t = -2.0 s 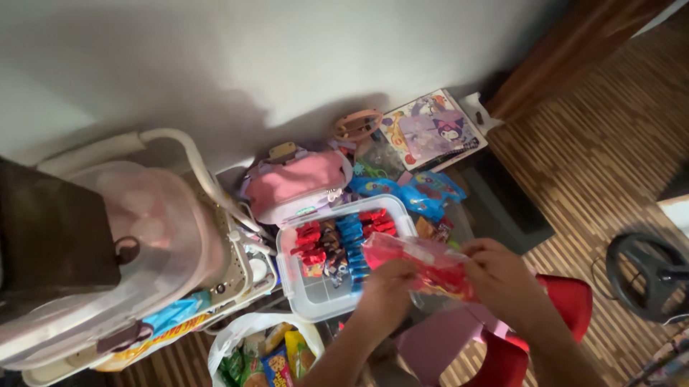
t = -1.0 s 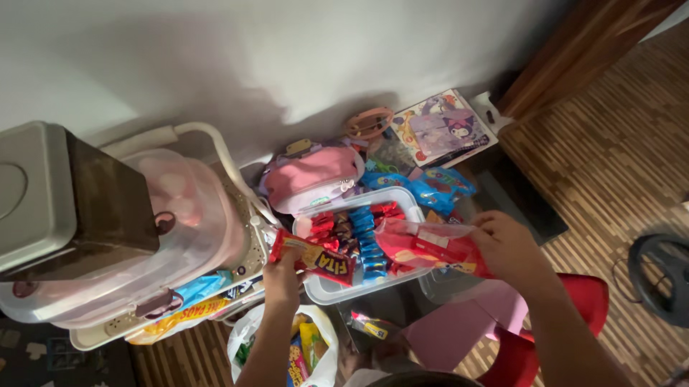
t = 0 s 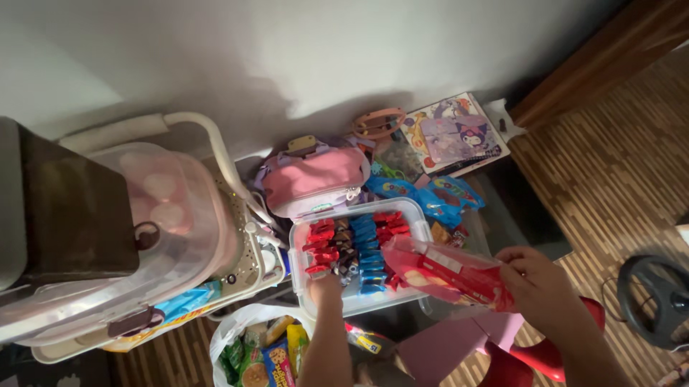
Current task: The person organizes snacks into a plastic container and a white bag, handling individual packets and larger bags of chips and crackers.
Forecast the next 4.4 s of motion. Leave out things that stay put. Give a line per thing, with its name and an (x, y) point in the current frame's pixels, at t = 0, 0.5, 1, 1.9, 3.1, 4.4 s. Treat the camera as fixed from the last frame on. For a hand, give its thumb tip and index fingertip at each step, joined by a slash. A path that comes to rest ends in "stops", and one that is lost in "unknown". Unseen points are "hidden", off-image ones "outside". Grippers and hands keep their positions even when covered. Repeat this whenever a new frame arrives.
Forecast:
left hand: (330, 267)/(316, 268) (343, 277)/(304, 256) (345, 273)/(321, 253) (347, 229)/(355, 228) (325, 231)/(342, 238) (312, 287)/(299, 273)
right hand: (504, 269)/(502, 278) (510, 273)/(506, 283) (511, 275)/(503, 283) (497, 277)/(493, 278) (495, 282)/(489, 283) (496, 274)/(492, 277)

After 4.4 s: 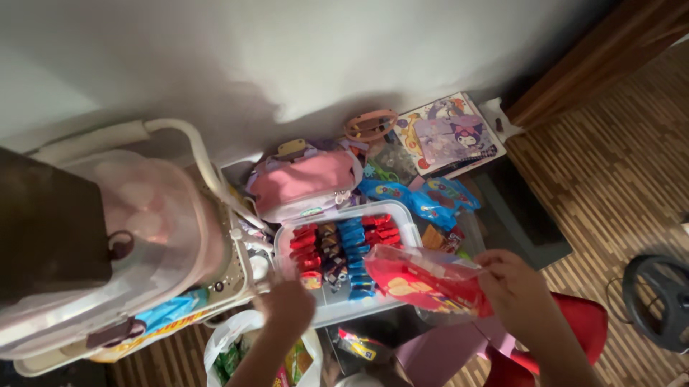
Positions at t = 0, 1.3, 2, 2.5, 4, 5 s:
small red Fita cracker packet: hidden hidden (331, 273) (320, 257) (313, 274) (313, 284)
left hand: (302, 293)/(290, 278) (481, 272)/(489, 261) (294, 273)/(302, 264) (325, 291)/(326, 283) (348, 281)/(330, 268) (345, 288)/(335, 287)

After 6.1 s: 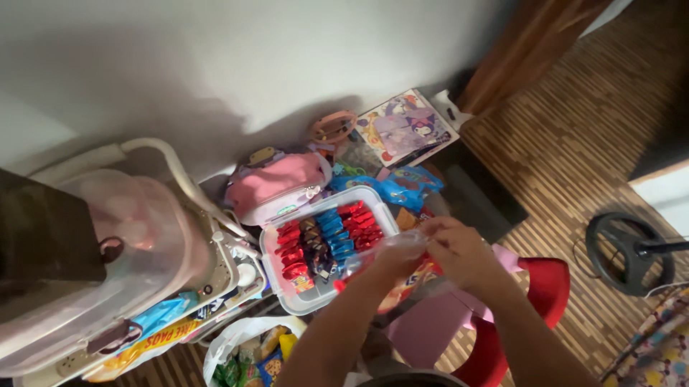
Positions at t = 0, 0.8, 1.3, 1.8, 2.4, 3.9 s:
large red Fita crackers bag: (396, 279) (408, 299) (389, 271) (364, 275) (413, 221) (448, 220)
stack of red cracker packets: hidden hidden hidden hidden (353, 301) (341, 281)
left hand: (425, 254)/(431, 246) (420, 263)/(436, 263) (394, 261)/(413, 259) (371, 246)/(391, 242) (363, 208)/(387, 205) (322, 278)/(331, 271)
right hand: (430, 245)/(427, 249) (412, 252)/(407, 255) (465, 232)/(450, 224) (428, 230)/(407, 240) (472, 181)/(461, 186) (385, 266)/(373, 249)

